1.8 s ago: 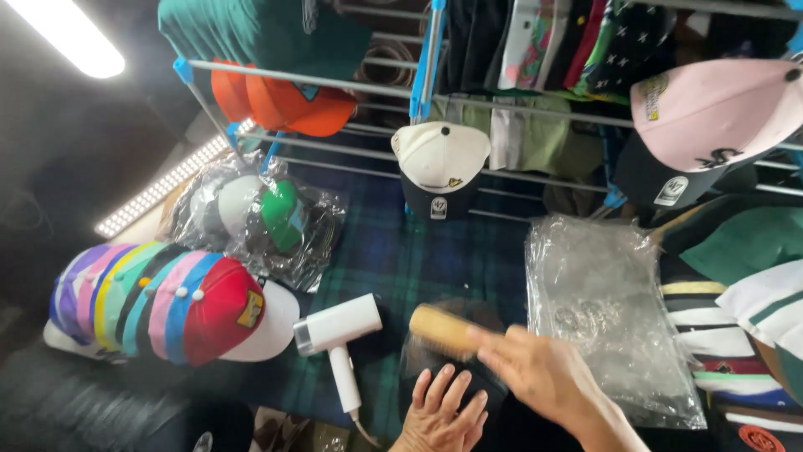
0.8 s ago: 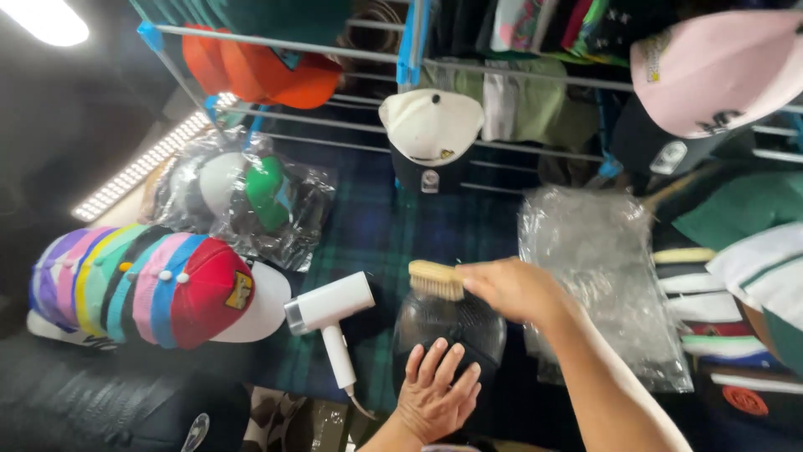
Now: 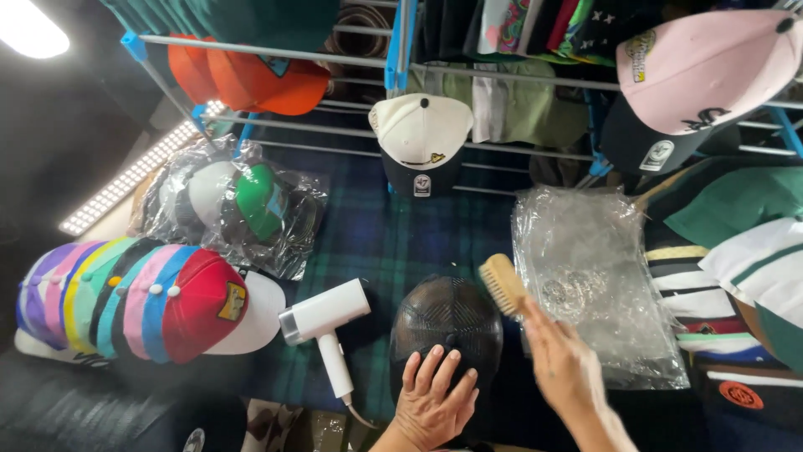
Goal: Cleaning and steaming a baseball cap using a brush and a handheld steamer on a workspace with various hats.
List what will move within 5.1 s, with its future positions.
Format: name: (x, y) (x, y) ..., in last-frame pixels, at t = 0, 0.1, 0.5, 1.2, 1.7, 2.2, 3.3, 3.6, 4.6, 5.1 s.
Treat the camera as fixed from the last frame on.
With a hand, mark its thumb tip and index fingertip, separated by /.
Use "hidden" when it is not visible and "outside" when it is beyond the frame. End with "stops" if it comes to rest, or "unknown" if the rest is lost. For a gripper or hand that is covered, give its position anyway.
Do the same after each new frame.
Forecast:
wooden cleaning brush: (507, 290) (472, 324) (511, 332) (509, 370) (503, 378) (490, 351) (512, 350) (522, 344) (392, 295) (381, 328)
left hand: (475, 392)/(475, 373) (475, 393)/(475, 375) (475, 390)/(475, 372) (477, 393)/(475, 374) (477, 396)/(476, 375) (476, 393)/(475, 372) (476, 394)/(477, 374) (503, 423)/(482, 372) (369, 308)/(375, 303) (367, 354)/(367, 359)
right hand: (530, 333)/(530, 298) (502, 369)/(496, 334) (521, 371)/(527, 347) (515, 397)/(512, 384) (509, 403)/(503, 392) (512, 399)/(512, 367) (520, 357)/(509, 356) (520, 393)/(533, 383) (442, 378)/(440, 362) (442, 374)/(438, 367)

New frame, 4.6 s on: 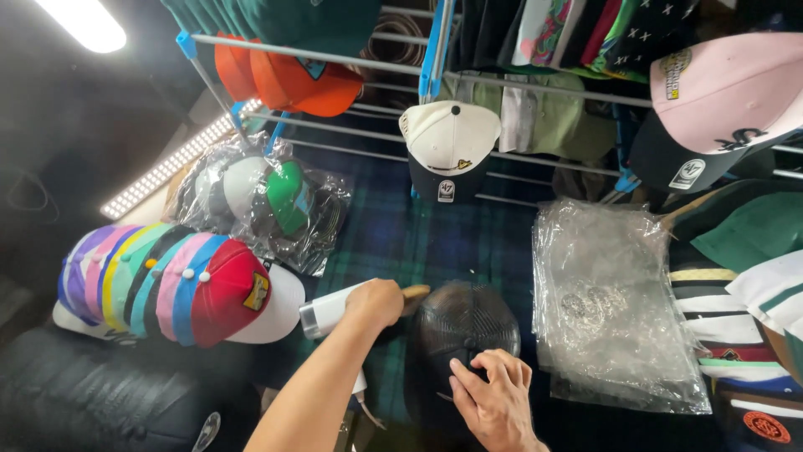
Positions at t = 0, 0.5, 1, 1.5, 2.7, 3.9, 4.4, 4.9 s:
wooden cleaning brush: (409, 296) (397, 328) (398, 349) (432, 331) (395, 353) (440, 278) (388, 374) (382, 390)
left hand: (386, 308)/(392, 303) (381, 352)/(381, 357) (393, 378)/(391, 357) (416, 369)/(409, 335) (387, 376)/(390, 360) (418, 284)/(423, 288) (387, 412)/(379, 384) (389, 426)/(389, 426)
right hand: (455, 381)/(454, 365) (455, 377)/(453, 369) (453, 380)/(449, 370) (455, 380)/(451, 370) (453, 381)/(450, 371) (455, 382)/(452, 372) (495, 348)/(486, 326) (470, 404)/(472, 409)

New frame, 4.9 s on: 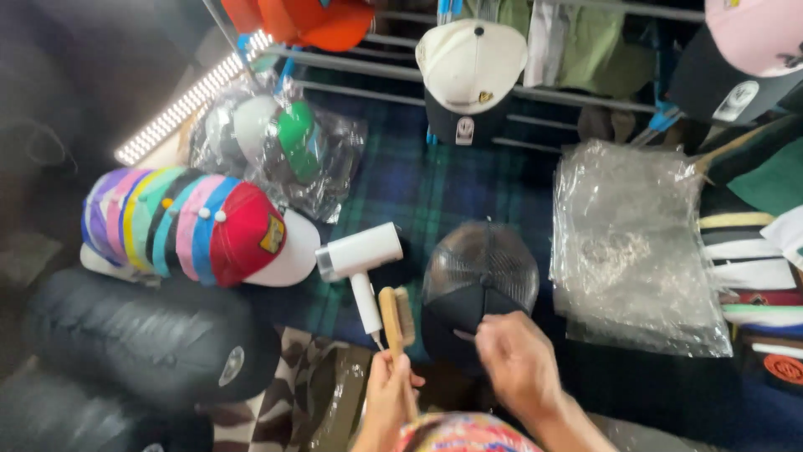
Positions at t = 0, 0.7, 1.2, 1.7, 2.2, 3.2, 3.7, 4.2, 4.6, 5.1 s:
wooden cleaning brush: (397, 326) (446, 345) (530, 373) (529, 363) (529, 360) (497, 353) (452, 335) (563, 309) (578, 317) (557, 351)
left hand: (403, 359)/(404, 359) (374, 334)/(415, 336) (419, 326)/(427, 333) (419, 326)/(430, 332) (424, 333)/(430, 341) (428, 339)/(425, 341) (427, 339)/(426, 343) (427, 340)/(423, 345) (427, 339)/(421, 345) (427, 337)/(422, 338)
right hand: (485, 332)/(486, 338) (468, 373)/(470, 364) (559, 404)/(555, 397) (553, 391)/(560, 404) (552, 386)/(556, 392) (530, 369)/(539, 363) (478, 367)/(484, 366) (564, 343)/(570, 374) (581, 356)/(582, 382) (577, 384)/(581, 389)

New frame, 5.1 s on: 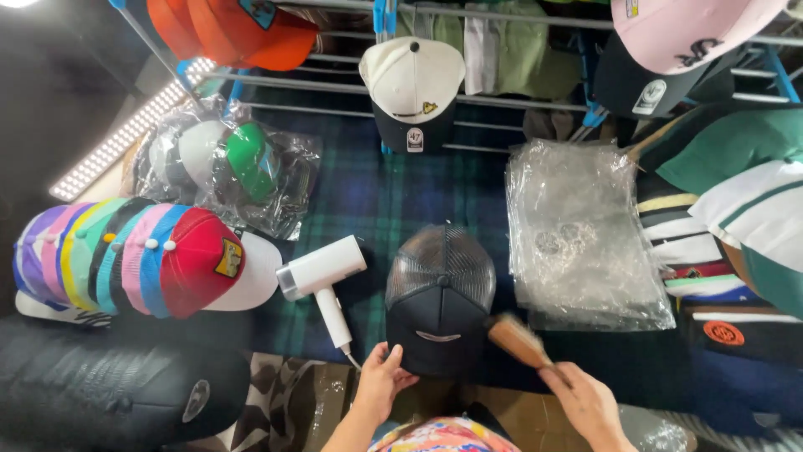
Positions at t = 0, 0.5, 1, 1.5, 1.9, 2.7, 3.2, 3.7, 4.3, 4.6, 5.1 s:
wooden cleaning brush: (523, 345) (513, 320) (503, 279) (514, 296) (475, 273) (478, 282) (501, 277) (501, 269) (427, 248) (438, 236) (440, 204)
left hand: (399, 347)/(394, 348) (396, 349)/(388, 343) (455, 340)/(454, 317) (455, 341)/(455, 313) (460, 339)/(457, 314) (457, 338)/(456, 314) (458, 339)/(456, 316) (459, 339)/(458, 316) (423, 281)/(428, 282) (414, 255)/(412, 229) (418, 217)/(417, 216)
right hand: (544, 376)/(549, 379) (523, 356)/(515, 364) (510, 318)/(511, 320) (518, 328)/(510, 345) (488, 309)/(496, 317) (496, 320)/(505, 301) (520, 300)/(508, 308) (516, 312)/(505, 307) (439, 330)/(444, 294) (439, 324)/(432, 310) (437, 324)/(432, 313)

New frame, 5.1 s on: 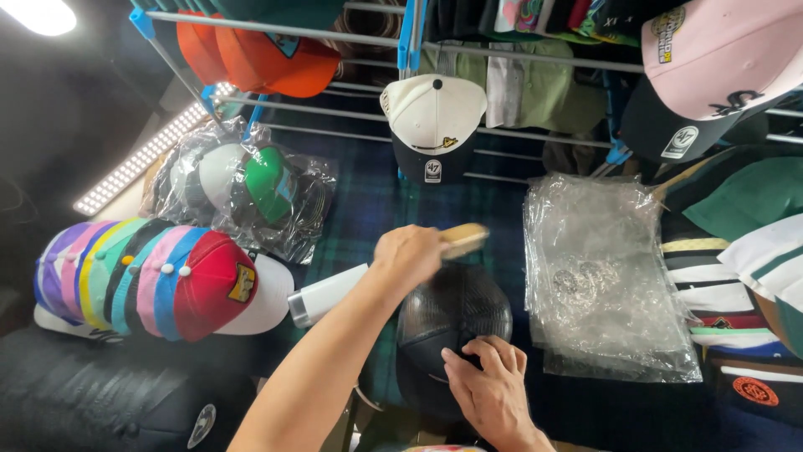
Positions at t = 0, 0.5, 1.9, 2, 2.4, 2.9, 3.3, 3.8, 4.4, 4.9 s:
wooden cleaning brush: (457, 241) (488, 275) (383, 322) (431, 316) (383, 354) (398, 289) (438, 261) (418, 268) (449, 308) (421, 336)
left hand: (433, 254)/(433, 252) (466, 284)/(468, 264) (377, 355)/(376, 366) (419, 356)/(408, 356) (374, 374)/(374, 388) (383, 300)/(375, 315) (411, 271)/(405, 273) (391, 270)/(396, 266) (426, 346)/(418, 317) (412, 386)/(398, 353)
right hand: (449, 368)/(445, 357) (449, 369)/(446, 354) (450, 368)/(445, 354) (449, 367)/(445, 353) (450, 369)/(445, 355) (450, 368)/(446, 355) (451, 366)/(446, 357) (450, 369)/(445, 355) (466, 366)/(469, 355) (471, 370)/(469, 357)

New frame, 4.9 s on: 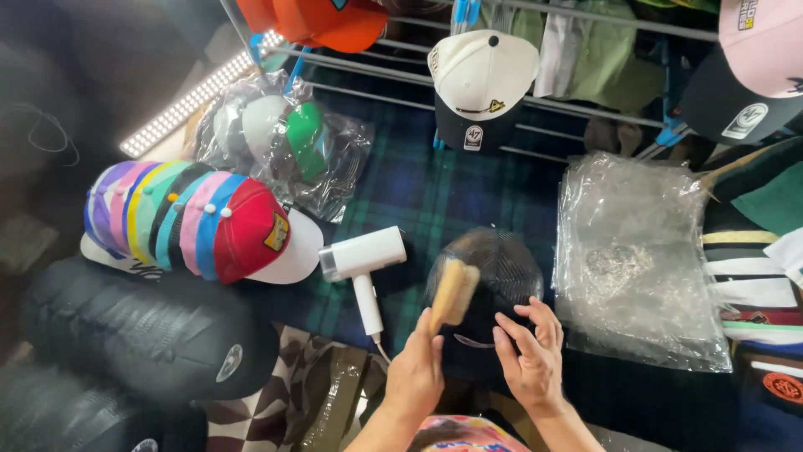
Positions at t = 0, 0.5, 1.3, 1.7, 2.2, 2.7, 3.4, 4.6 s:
wooden cleaning brush: (450, 296) (413, 340) (526, 377) (485, 382) (470, 357) (472, 324) (513, 305) (561, 277)
left hand: (438, 342)/(426, 310) (441, 372)/(441, 371) (420, 317)/(425, 331) (429, 329)/(427, 339) (423, 333)/(422, 341) (421, 334)/(423, 340) (495, 340)/(484, 308) (495, 338)/(489, 308)
right hand: (499, 331)/(499, 319) (435, 397)/(427, 368) (556, 407)/(553, 403) (515, 408)/(517, 402) (502, 378)/(501, 373) (501, 357)/(505, 354) (536, 350)/(538, 357) (580, 312)/(557, 327)

